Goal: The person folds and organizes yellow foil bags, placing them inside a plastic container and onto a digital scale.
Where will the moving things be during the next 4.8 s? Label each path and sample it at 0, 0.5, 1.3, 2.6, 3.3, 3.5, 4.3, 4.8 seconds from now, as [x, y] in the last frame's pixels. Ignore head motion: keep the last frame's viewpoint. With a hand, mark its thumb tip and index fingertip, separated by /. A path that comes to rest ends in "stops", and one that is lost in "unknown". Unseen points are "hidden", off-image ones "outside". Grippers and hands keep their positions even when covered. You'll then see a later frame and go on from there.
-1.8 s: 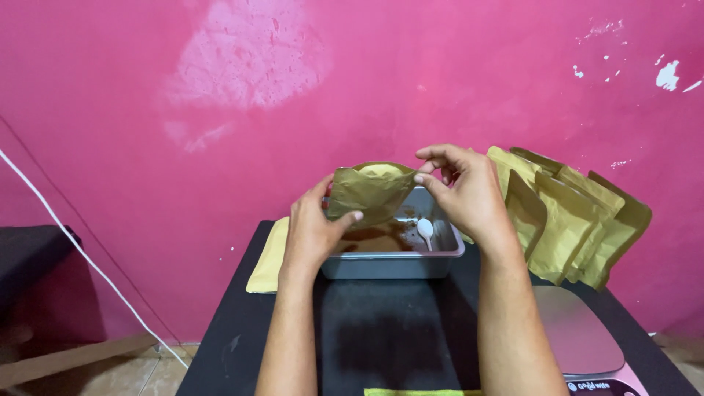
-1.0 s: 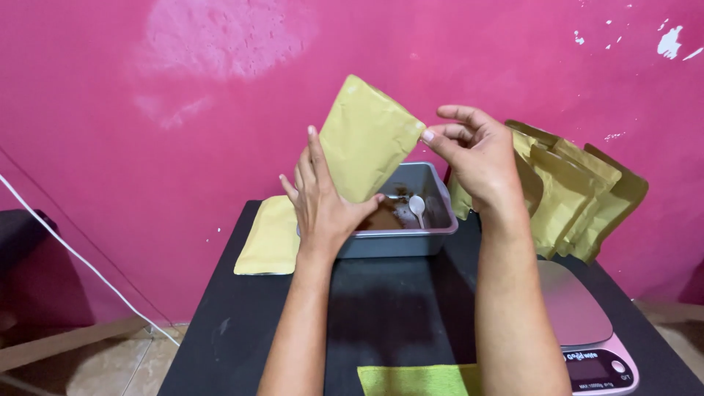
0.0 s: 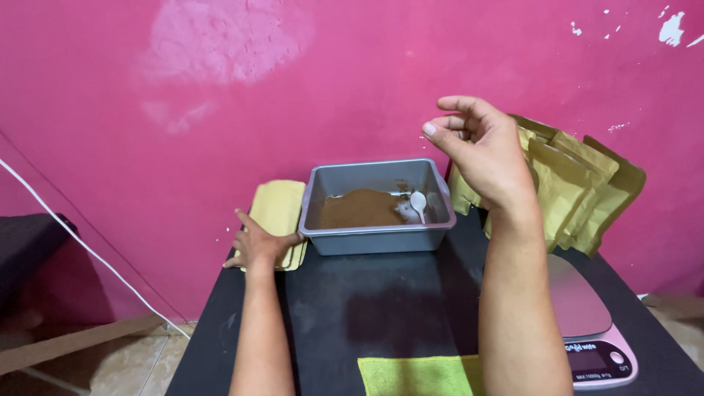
yellow foil pouch: [531, 187] [531, 187] [531, 187] [531, 187] [531, 187] [531, 187] [531, 187] [516, 192]
left hand: [303, 236]/[238, 210] [308, 203]/[259, 180] [369, 195]/[336, 183] [368, 191]/[333, 177] [368, 192]/[336, 179] [368, 193]/[337, 180] [366, 192]/[336, 182] [368, 195]/[341, 186]
right hand: [424, 133]/[438, 101] [438, 137]/[448, 113] [425, 144]/[431, 125] [412, 161]/[412, 161] [414, 161]/[413, 161] [415, 161]/[414, 161] [510, 117]/[518, 116] [525, 162]/[529, 157]

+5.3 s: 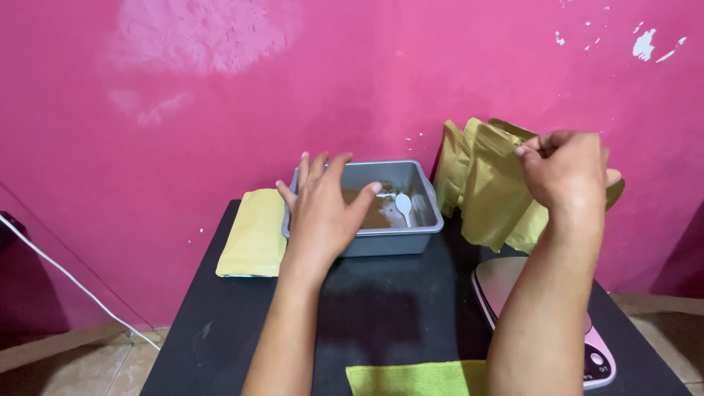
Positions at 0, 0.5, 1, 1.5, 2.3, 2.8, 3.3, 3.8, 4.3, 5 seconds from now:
yellow foil pouch: [496, 189] [407, 251] [401, 244] [402, 256] [412, 263] [414, 265] [412, 267] [409, 263] [399, 262] [375, 271]
left hand: [377, 190]/[348, 161] [390, 229]/[389, 183] [381, 228]/[377, 181] [389, 241]/[386, 202] [401, 265]/[390, 219] [401, 265]/[391, 220] [391, 248]/[390, 223] [388, 233]/[395, 217] [382, 244]/[380, 231] [365, 253]/[366, 245]
right hand: [524, 152]/[525, 159] [426, 188]/[426, 192] [404, 191]/[404, 196] [409, 207]/[410, 208] [420, 221]/[419, 208] [424, 225]/[417, 209] [411, 229]/[403, 213] [408, 230]/[408, 221] [395, 227]/[399, 225] [379, 206]/[382, 211]

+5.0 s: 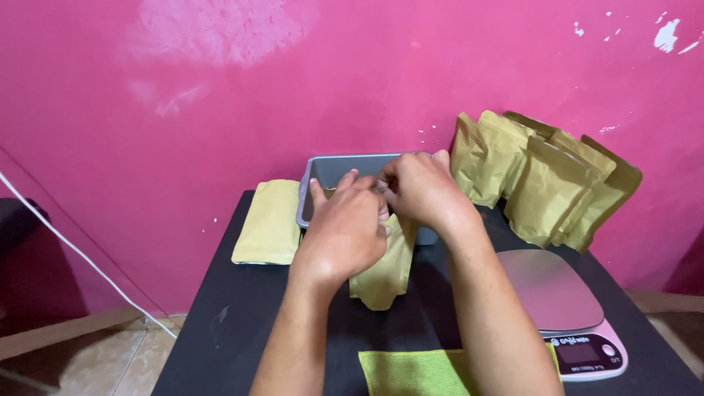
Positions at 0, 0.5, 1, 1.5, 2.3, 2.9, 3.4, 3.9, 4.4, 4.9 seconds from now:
yellow foil pouch: [386, 253] [389, 251] [373, 206] [339, 195] [397, 165] [371, 165] [369, 164] [369, 161] [372, 162] [355, 148]
left hand: [377, 236]/[377, 229] [371, 208]/[376, 202] [333, 155]/[336, 151] [291, 144]/[291, 139] [341, 180]/[338, 178] [333, 195]/[329, 168] [332, 201]/[331, 170] [330, 203]/[327, 171] [335, 196]/[331, 172] [328, 187]/[332, 184]
right hand: [389, 193]/[392, 198] [394, 161]/[402, 165] [398, 221]/[365, 185] [381, 223]/[329, 224] [435, 157]/[438, 154] [382, 162]/[403, 127] [376, 165]/[394, 125] [377, 160]/[397, 122] [374, 157]/[399, 121] [370, 160]/[392, 121]

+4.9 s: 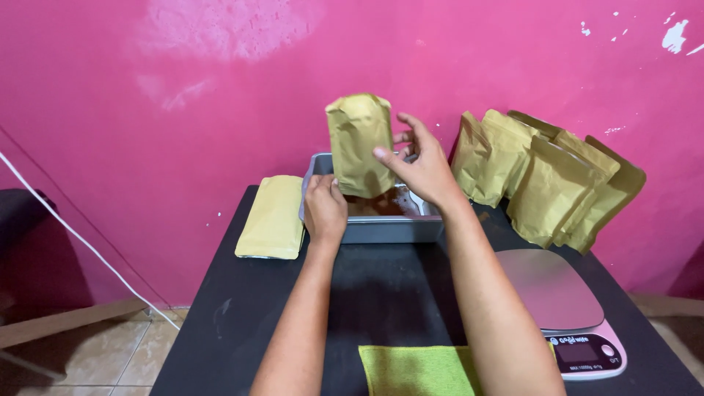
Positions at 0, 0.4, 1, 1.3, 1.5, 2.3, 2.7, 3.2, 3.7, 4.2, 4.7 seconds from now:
yellow foil pouch: [361, 145] [365, 149] [362, 146] [365, 145] [364, 146] [372, 139] [370, 137] [374, 140] [377, 143] [382, 142] [391, 153]
left hand: [333, 183]/[337, 181] [335, 183]/[338, 181] [348, 186]/[350, 183] [347, 184]/[349, 178] [351, 189]/[350, 180] [343, 186]/[344, 183] [342, 187]/[343, 185] [344, 187]/[344, 186] [343, 188]/[345, 187] [349, 190]/[350, 188] [356, 190]/[350, 175]
right hand: [376, 157]/[398, 120] [394, 181]/[392, 174] [391, 183]/[390, 175] [387, 185]/[386, 177] [384, 186]/[384, 178] [392, 178]/[392, 169] [389, 182]/[396, 158] [390, 179]/[397, 153] [393, 184]/[396, 160] [396, 162]/[410, 139] [423, 127]/[426, 120]

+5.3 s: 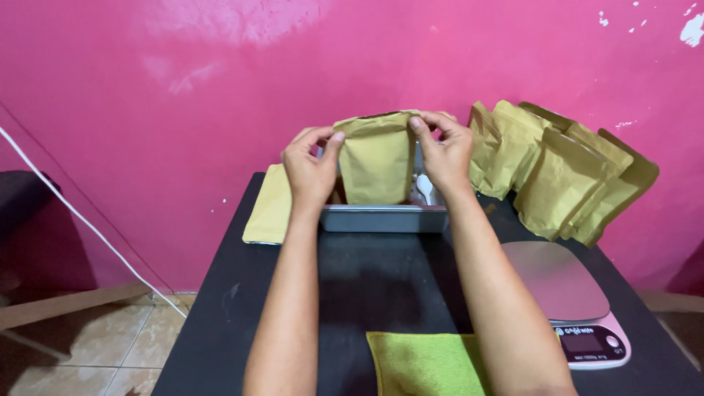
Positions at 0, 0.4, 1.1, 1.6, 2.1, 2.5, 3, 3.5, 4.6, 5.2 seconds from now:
yellow foil pouch: [376, 158] [392, 159] [288, 147] [292, 187] [278, 201] [285, 205] [289, 199] [280, 192] hidden hidden
stack of flat yellow pouches: [268, 209] [268, 209] [268, 209] [268, 209] [268, 209] [268, 209] [287, 202] [278, 194] [351, 193] [361, 226]
left hand: [341, 137]/[341, 132] [376, 140]/[368, 130] [253, 120]/[235, 119] [268, 177]/[236, 179] [280, 195]/[254, 201] [272, 196]/[261, 197] [273, 196]/[258, 194] [266, 198]/[248, 200] [327, 194]/[323, 197] [329, 160]/[325, 169]
right hand: [411, 121]/[412, 116] [411, 131]/[414, 125] [347, 181]/[345, 176] [309, 206]/[313, 202] [289, 243]/[297, 223] [300, 258]/[313, 237] [299, 254]/[310, 240] [301, 248]/[309, 235] [367, 159]/[375, 176] [356, 176]/[365, 187]

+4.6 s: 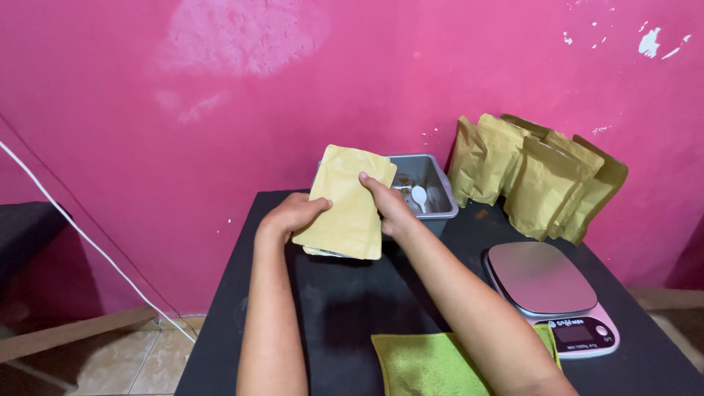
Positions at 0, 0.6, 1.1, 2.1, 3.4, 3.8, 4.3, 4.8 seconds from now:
stack of flat yellow pouches: [347, 204] [368, 225] [376, 217] [377, 219] [356, 184] [367, 199] [357, 188] [349, 166]
left hand: [325, 207]/[321, 210] [325, 175]/[322, 183] [329, 167]/[329, 162] [345, 169]/[341, 167] [303, 157]/[289, 155] [305, 157]/[304, 191] [290, 150]/[297, 189] [273, 147]/[293, 165]
right hand: [361, 172]/[370, 188] [351, 188]/[360, 198] [362, 177]/[368, 189] [364, 174]/[367, 161] [374, 177]/[390, 195] [370, 192]/[391, 203] [382, 162]/[391, 161] [384, 148]/[391, 154]

